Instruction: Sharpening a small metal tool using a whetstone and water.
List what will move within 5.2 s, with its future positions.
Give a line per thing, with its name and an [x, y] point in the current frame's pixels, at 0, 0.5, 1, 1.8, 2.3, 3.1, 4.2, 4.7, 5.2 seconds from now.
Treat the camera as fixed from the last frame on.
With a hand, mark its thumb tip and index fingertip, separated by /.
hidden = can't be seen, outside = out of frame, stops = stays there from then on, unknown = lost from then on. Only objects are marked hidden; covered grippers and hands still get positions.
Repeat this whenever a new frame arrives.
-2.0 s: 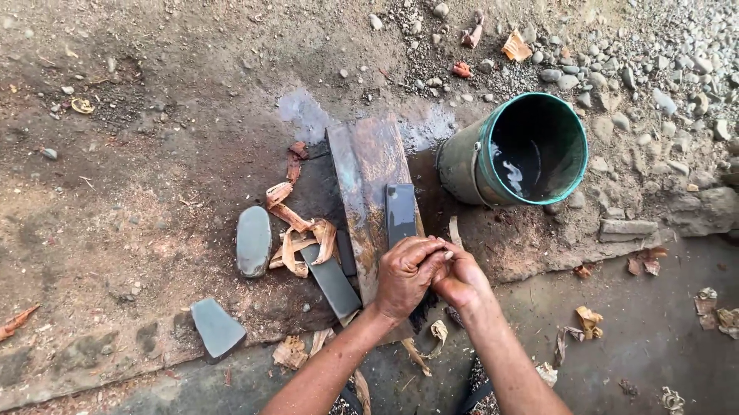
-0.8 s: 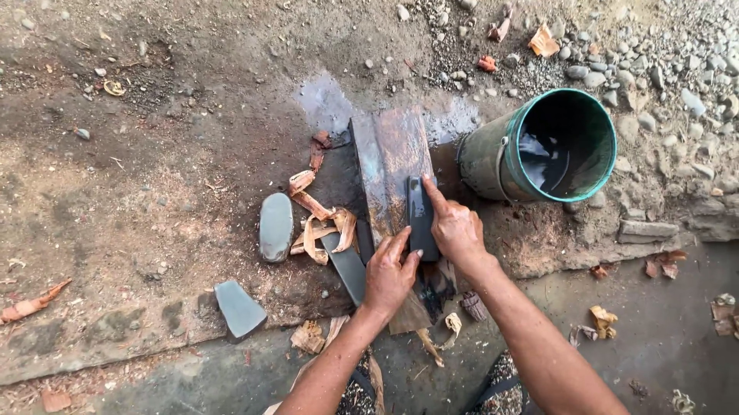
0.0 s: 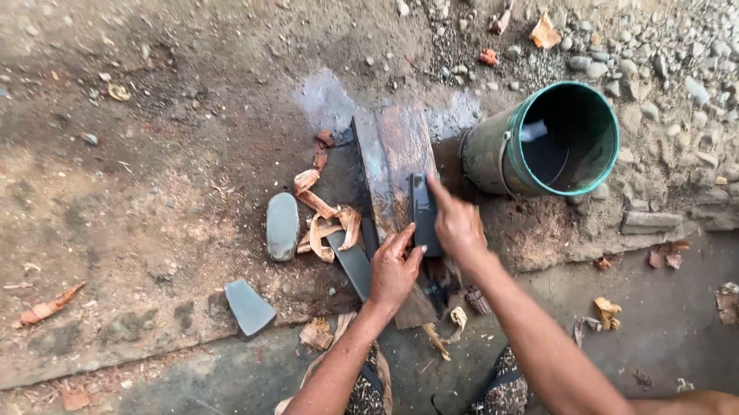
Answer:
left hand: [423, 250]/[413, 226] [420, 254]/[410, 230] [421, 253]/[411, 227] [433, 262]/[411, 219] [434, 266]/[415, 227] [430, 260]/[413, 221] stops
right hand: [443, 212]/[432, 184] [445, 254]/[433, 226] [448, 252]/[434, 224] [438, 195]/[426, 171] [450, 219]/[439, 187] [446, 214]/[436, 189] [451, 201]/[445, 183] [452, 204]/[447, 182] [450, 238]/[443, 212]

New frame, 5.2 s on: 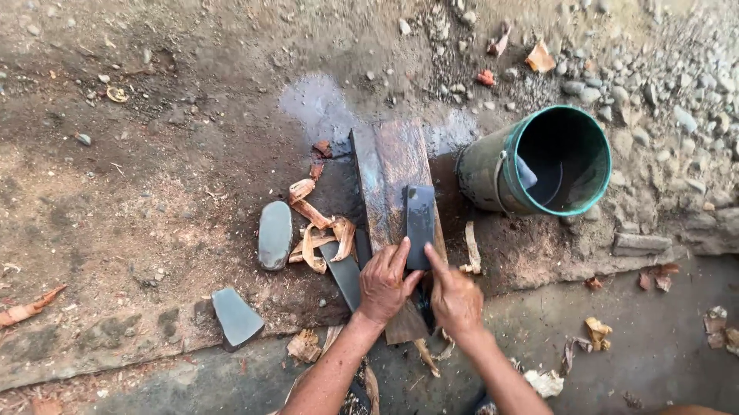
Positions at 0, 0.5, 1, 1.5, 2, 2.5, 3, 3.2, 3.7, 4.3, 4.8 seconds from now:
dark rectangular whetstone: [420, 227] [415, 222] [422, 224] [441, 239] [460, 253] [434, 241] [432, 239] [432, 236] [432, 232] [428, 232] [426, 235]
right hand: [439, 257]/[431, 230] [431, 222]/[422, 200] [443, 214]/[436, 193] unknown

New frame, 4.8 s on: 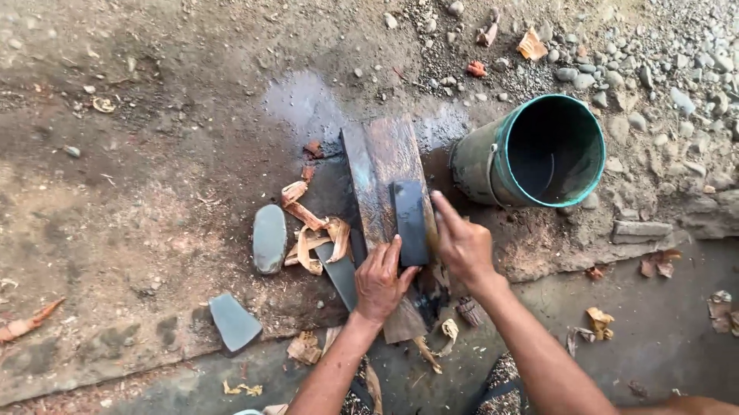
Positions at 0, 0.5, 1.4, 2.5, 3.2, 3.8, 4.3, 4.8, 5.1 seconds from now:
small metal tool: [438, 216] hidden hidden hidden hidden hidden [476, 209] [523, 136] [570, 179]
dark rectangular whetstone: [411, 222] [414, 222] [410, 223] [414, 217] [411, 222] [413, 214] [421, 225] [423, 210] [430, 234]
left hand: [416, 270]/[400, 236] [416, 267]/[400, 233] [414, 270]/[398, 236] [416, 264]/[400, 229] [415, 270]/[399, 235] [417, 263]/[401, 229] [392, 249]/[399, 221] [413, 239]/[405, 209] [426, 239]/[415, 221]
right hand: [442, 214]/[441, 190] [427, 252]/[422, 226] [422, 229]/[417, 209] [425, 252]/[419, 230] [422, 223]/[418, 204] [424, 228]/[416, 209] [479, 214]/[474, 194] [528, 141]/[535, 140] [546, 122]/[545, 137]

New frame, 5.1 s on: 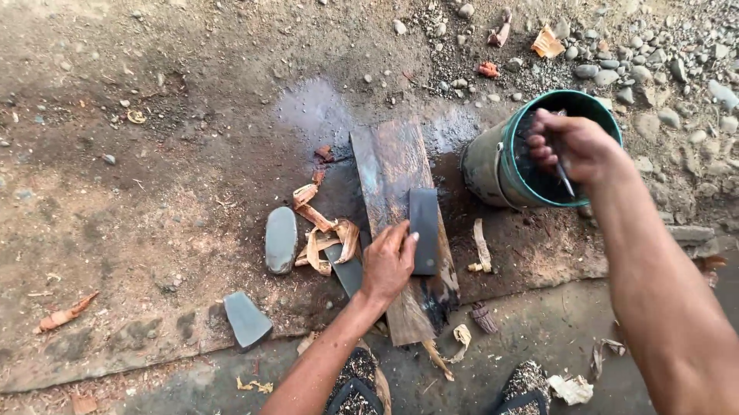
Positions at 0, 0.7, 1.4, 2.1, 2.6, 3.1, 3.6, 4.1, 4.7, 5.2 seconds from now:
small metal tool: [562, 173] [432, 210] hidden hidden hidden hidden hidden hidden hidden hidden
dark rectangular whetstone: [424, 232] [419, 223] [414, 221] [411, 214] [411, 218] [412, 214] [408, 220] [404, 216] [415, 218] [416, 225]
left hand: [420, 237]/[409, 220] [411, 252]/[401, 234] [410, 254]/[401, 239] [407, 249]/[399, 233] [406, 251]/[398, 237] [407, 249]/[398, 235] [404, 254]/[396, 240] [401, 251]/[394, 237] [408, 253]/[401, 240] [412, 257]/[405, 243]
right hand: [535, 118]/[535, 132] [436, 224]/[435, 202] [425, 221]/[422, 196] [419, 185]/[415, 166] [423, 219]/[418, 196] [425, 228]/[419, 207] [417, 197]/[412, 179] [412, 197]/[406, 178] [426, 236]/[419, 217] [425, 207]/[418, 189]

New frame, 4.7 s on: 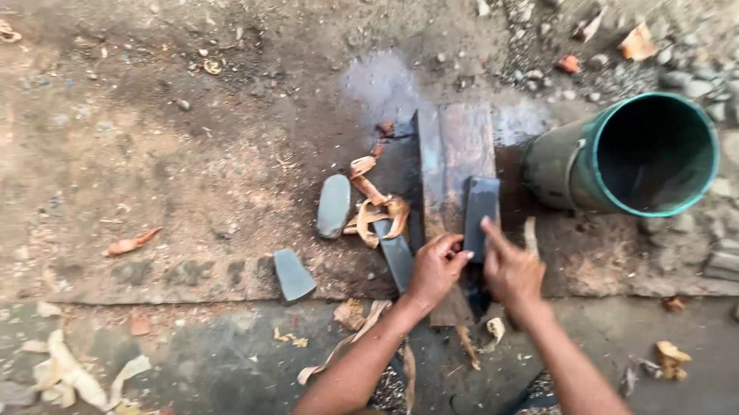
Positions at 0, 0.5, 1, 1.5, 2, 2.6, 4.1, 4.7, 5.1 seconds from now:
small metal tool: hidden hidden hidden hidden hidden hidden [476, 240] [485, 199] [479, 229]
left hand: [467, 254]/[460, 239] [471, 258]/[464, 242] [460, 252]/[453, 236] [459, 252]/[453, 236] [461, 249]/[455, 233] [462, 253]/[455, 236] [467, 221]/[471, 222] [463, 256]/[461, 239] [463, 252]/[459, 235]
right hand: [488, 239]/[484, 218] [492, 208]/[487, 189] [481, 198]/[479, 179] [484, 223]/[482, 201] [480, 236]/[477, 216] [481, 204]/[476, 185] [486, 249]/[473, 231] [491, 221]/[489, 199] [483, 244]/[482, 216]

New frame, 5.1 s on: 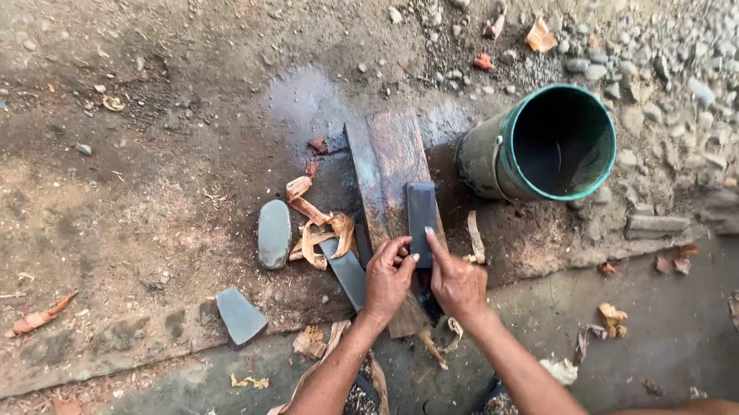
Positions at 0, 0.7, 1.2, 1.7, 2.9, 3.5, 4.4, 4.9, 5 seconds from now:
small metal tool: [428, 231] [432, 214] [426, 231] hidden hidden [422, 243] [425, 206] stops
right hand: [434, 245]/[429, 218] [439, 235]/[435, 209] [434, 243]/[429, 216] [437, 214]/[433, 188] [431, 212]/[426, 189] [430, 254]/[423, 230] [433, 232]/[426, 208] [426, 210]/[422, 187] [428, 231]/[424, 206]

